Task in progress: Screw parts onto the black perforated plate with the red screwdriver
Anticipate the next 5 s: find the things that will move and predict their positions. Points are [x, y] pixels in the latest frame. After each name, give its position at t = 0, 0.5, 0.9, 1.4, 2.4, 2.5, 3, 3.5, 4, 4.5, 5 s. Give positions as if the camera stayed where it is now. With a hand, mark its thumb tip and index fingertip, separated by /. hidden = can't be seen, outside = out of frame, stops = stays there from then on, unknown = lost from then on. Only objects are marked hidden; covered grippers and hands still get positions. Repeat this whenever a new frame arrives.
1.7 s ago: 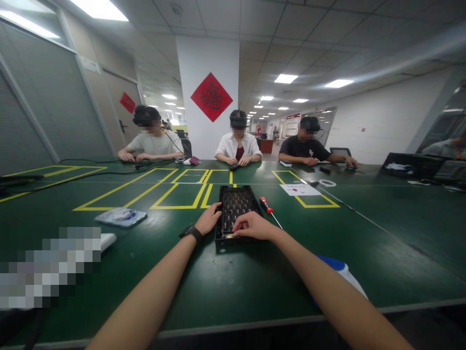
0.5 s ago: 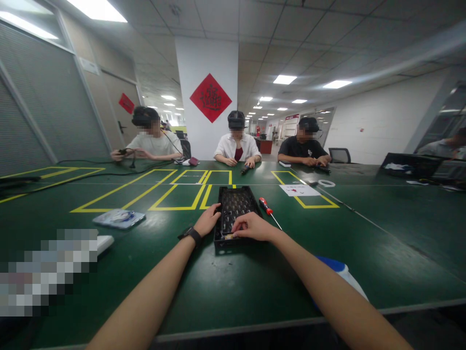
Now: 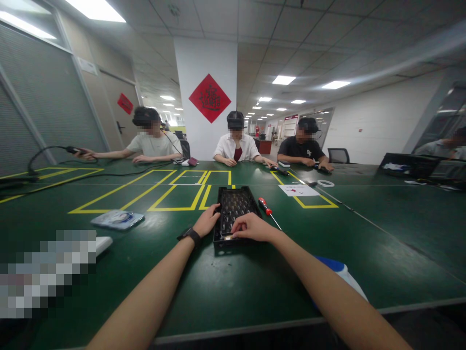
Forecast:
red and black screwdriver: [268, 212] [268, 212] [268, 212] [266, 208] [253, 203] [251, 204] [258, 200] stops
right hand: [234, 239]/[233, 234] [234, 240]/[233, 234] [234, 240]/[233, 234] [264, 208]/[268, 205] [246, 207]/[246, 202] [246, 208]/[246, 202] [251, 202]/[249, 198] stops

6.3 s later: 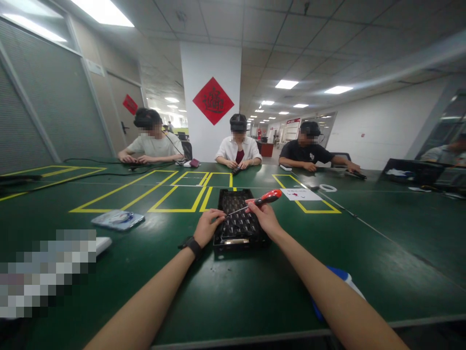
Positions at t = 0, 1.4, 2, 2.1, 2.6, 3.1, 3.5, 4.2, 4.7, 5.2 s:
red and black screwdriver: [258, 202] [251, 207] [251, 209] [251, 208] [250, 208] [251, 210] [251, 209] [251, 208] [253, 208] [249, 203]
left hand: [225, 218]/[228, 218] [214, 213]/[227, 235] [217, 215]/[228, 232] [218, 215]/[229, 231] [219, 215]/[230, 231] [218, 215]/[229, 233] [219, 215]/[229, 234] [221, 216]/[230, 231] [235, 227]/[230, 227] [234, 227]/[234, 228]
right hand: [252, 203]/[248, 202] [247, 207]/[246, 215] [247, 208]/[245, 216] [247, 208]/[246, 216] [248, 208]/[245, 216] [247, 208]/[245, 216] [247, 209]/[245, 217] [247, 208]/[245, 216] [250, 206]/[247, 213] [250, 205]/[245, 202]

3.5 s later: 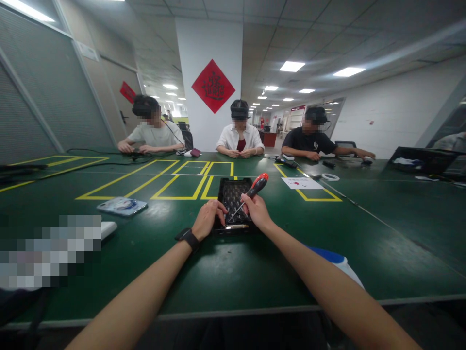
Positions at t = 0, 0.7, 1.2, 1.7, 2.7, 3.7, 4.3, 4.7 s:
left hand: [216, 201]/[227, 220] [219, 202]/[228, 217] [232, 213]/[228, 214] stops
right hand: [244, 195]/[243, 203] [245, 194]/[243, 202] [248, 192]/[245, 200] [247, 191]/[243, 189] stops

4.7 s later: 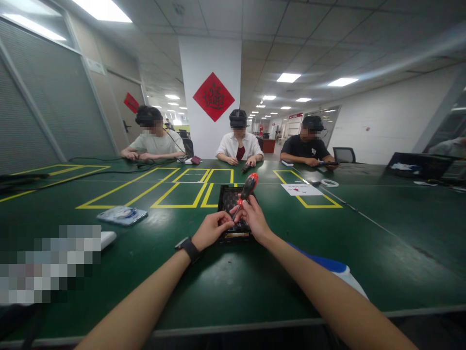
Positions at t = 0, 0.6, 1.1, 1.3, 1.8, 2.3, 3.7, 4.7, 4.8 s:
left hand: [234, 223]/[232, 225] [234, 222]/[234, 224] [234, 222]/[231, 224] [233, 221]/[232, 223] [235, 223]/[235, 223] [235, 223]/[235, 223] [234, 222]/[235, 221] [229, 217]/[234, 216] [223, 212]/[228, 209]

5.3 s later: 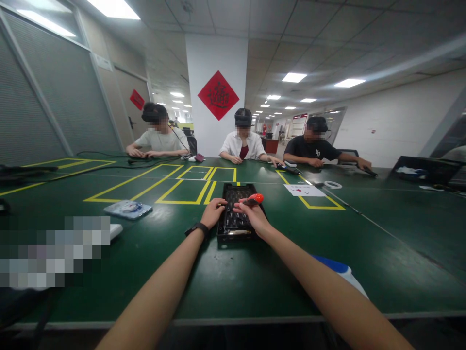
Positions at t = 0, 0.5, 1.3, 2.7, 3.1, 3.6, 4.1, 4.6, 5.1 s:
red and black screwdriver: [244, 201] [254, 200] [258, 200] [259, 201] [259, 199] [258, 197] [267, 197] [265, 198] [263, 199]
left hand: [224, 207]/[228, 204] [232, 209]/[232, 203] [230, 209]/[231, 205] [232, 209]/[232, 206] [232, 209]/[232, 207] [233, 211]/[234, 208] [225, 196]/[234, 203] [240, 206]/[245, 223] [237, 204]/[245, 224]
right hand: [242, 203]/[242, 201] [256, 195]/[254, 197] [262, 195]/[257, 197] [262, 196]/[259, 197] [263, 196]/[259, 196] [254, 198]/[254, 195] [266, 196]/[260, 197] [263, 197]/[259, 199] [262, 198]/[257, 199]

